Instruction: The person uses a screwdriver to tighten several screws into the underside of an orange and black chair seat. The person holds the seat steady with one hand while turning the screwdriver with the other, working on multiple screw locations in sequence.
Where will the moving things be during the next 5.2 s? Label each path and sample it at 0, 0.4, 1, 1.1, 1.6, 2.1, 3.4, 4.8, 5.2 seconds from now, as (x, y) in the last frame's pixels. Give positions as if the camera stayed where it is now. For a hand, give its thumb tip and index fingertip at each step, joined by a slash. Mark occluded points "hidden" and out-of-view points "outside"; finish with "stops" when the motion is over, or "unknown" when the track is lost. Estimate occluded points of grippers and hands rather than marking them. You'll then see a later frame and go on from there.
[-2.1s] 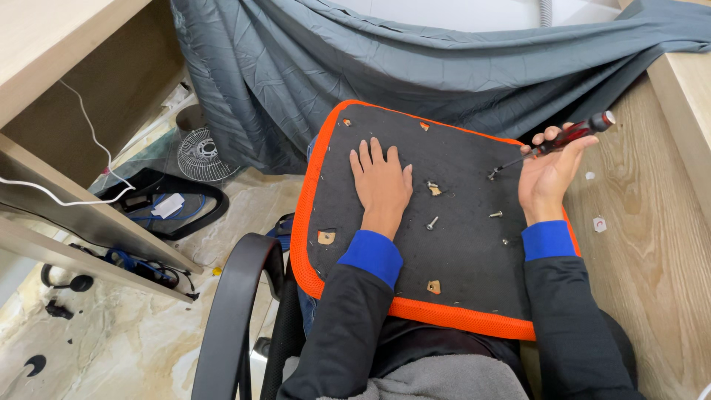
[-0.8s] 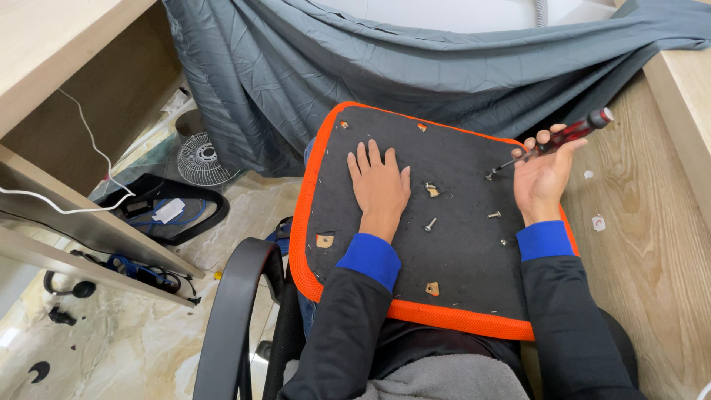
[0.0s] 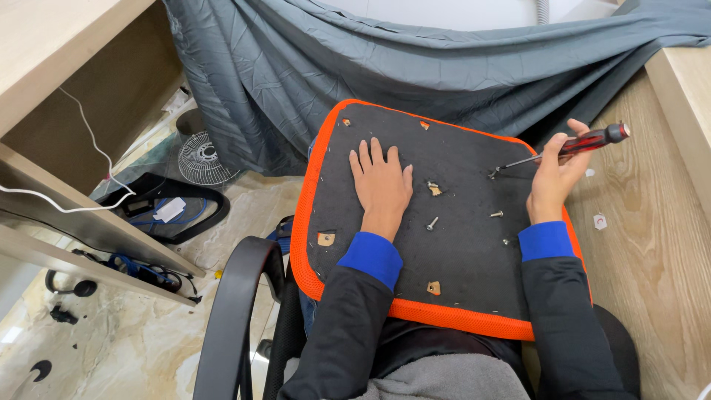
red and black screwdriver: (567, 149) (564, 142) (561, 139) (562, 141) (558, 138) (558, 137) (579, 149) (511, 156) (473, 181)
black screw: (493, 174) (493, 174) (494, 175) (494, 175) (494, 175) (494, 175) (495, 173) (493, 177) (479, 179)
right hand: (560, 134)/(570, 125) (551, 136)/(578, 122) (549, 140)/(569, 121) (554, 138)/(572, 121) (545, 138)/(570, 118) (539, 137)/(558, 124) (570, 137)/(568, 136) (496, 159)/(503, 160) (460, 191)/(466, 177)

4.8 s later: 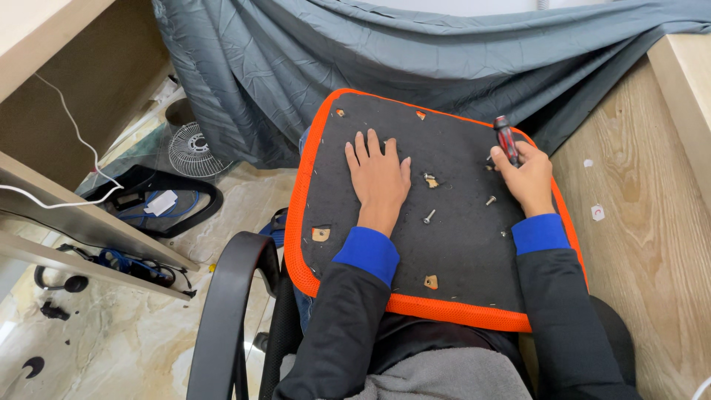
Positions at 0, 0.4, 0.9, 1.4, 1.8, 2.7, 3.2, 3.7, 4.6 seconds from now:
red and black screwdriver: (508, 147) (470, 173) (535, 141) (542, 140) (572, 166) (583, 202) (580, 202) (574, 203) (580, 203)
black screw: (490, 168) (476, 170) (458, 173) stops
left hand: (406, 160)/(389, 140) (407, 160)/(389, 141) (406, 161)/(390, 139) (413, 165)/(397, 143) (472, 202)/(471, 178) (497, 273)/(498, 243) (497, 273)/(497, 244) (497, 268)/(496, 230) unknown
right hand: (493, 150)/(500, 150) (456, 182)/(462, 168) (552, 127)/(520, 129) (549, 128)/(528, 126) (585, 152)/(579, 138) (593, 193)/(588, 180) (587, 198)/(581, 182) (618, 206)/(571, 196) (628, 214)/(577, 196)

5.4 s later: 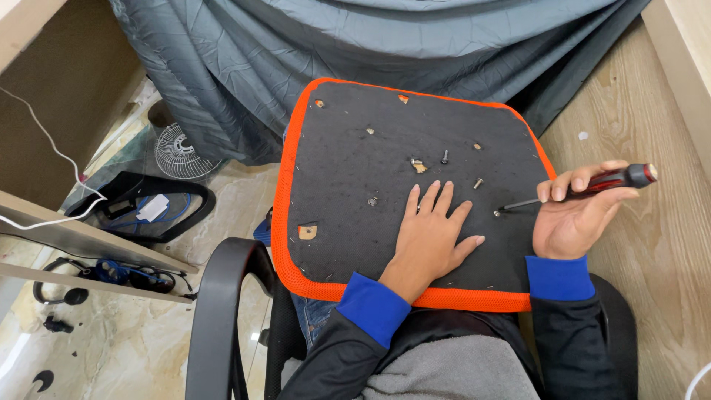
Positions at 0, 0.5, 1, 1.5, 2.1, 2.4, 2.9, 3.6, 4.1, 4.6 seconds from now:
right hand: (628, 196)/(598, 170) (631, 197)/(597, 171) (632, 194)/(592, 172) (634, 195)/(581, 179) (629, 186)/(580, 180) (625, 191)/(578, 178) (624, 191)/(585, 174) (627, 190)/(587, 174) (625, 192)/(580, 181) (622, 195)/(582, 180)

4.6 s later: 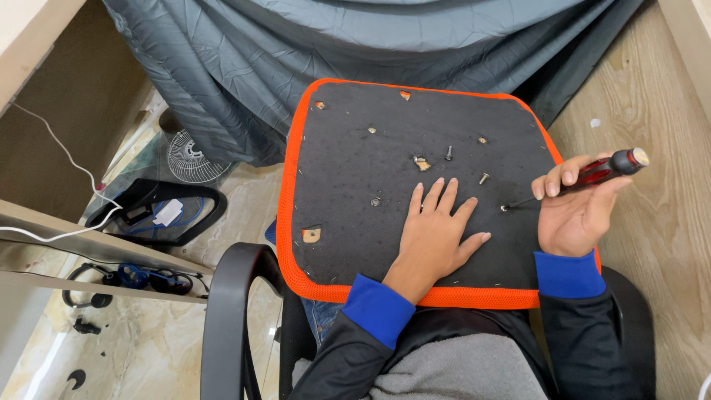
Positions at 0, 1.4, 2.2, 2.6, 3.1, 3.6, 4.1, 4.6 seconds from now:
right hand: (632, 185)/(589, 171) (638, 178)/(588, 174) (641, 181)/(592, 165) (643, 180)/(598, 162) (645, 178)/(592, 167) (650, 180)/(598, 164) (652, 181)/(599, 163) (653, 185)/(605, 163)

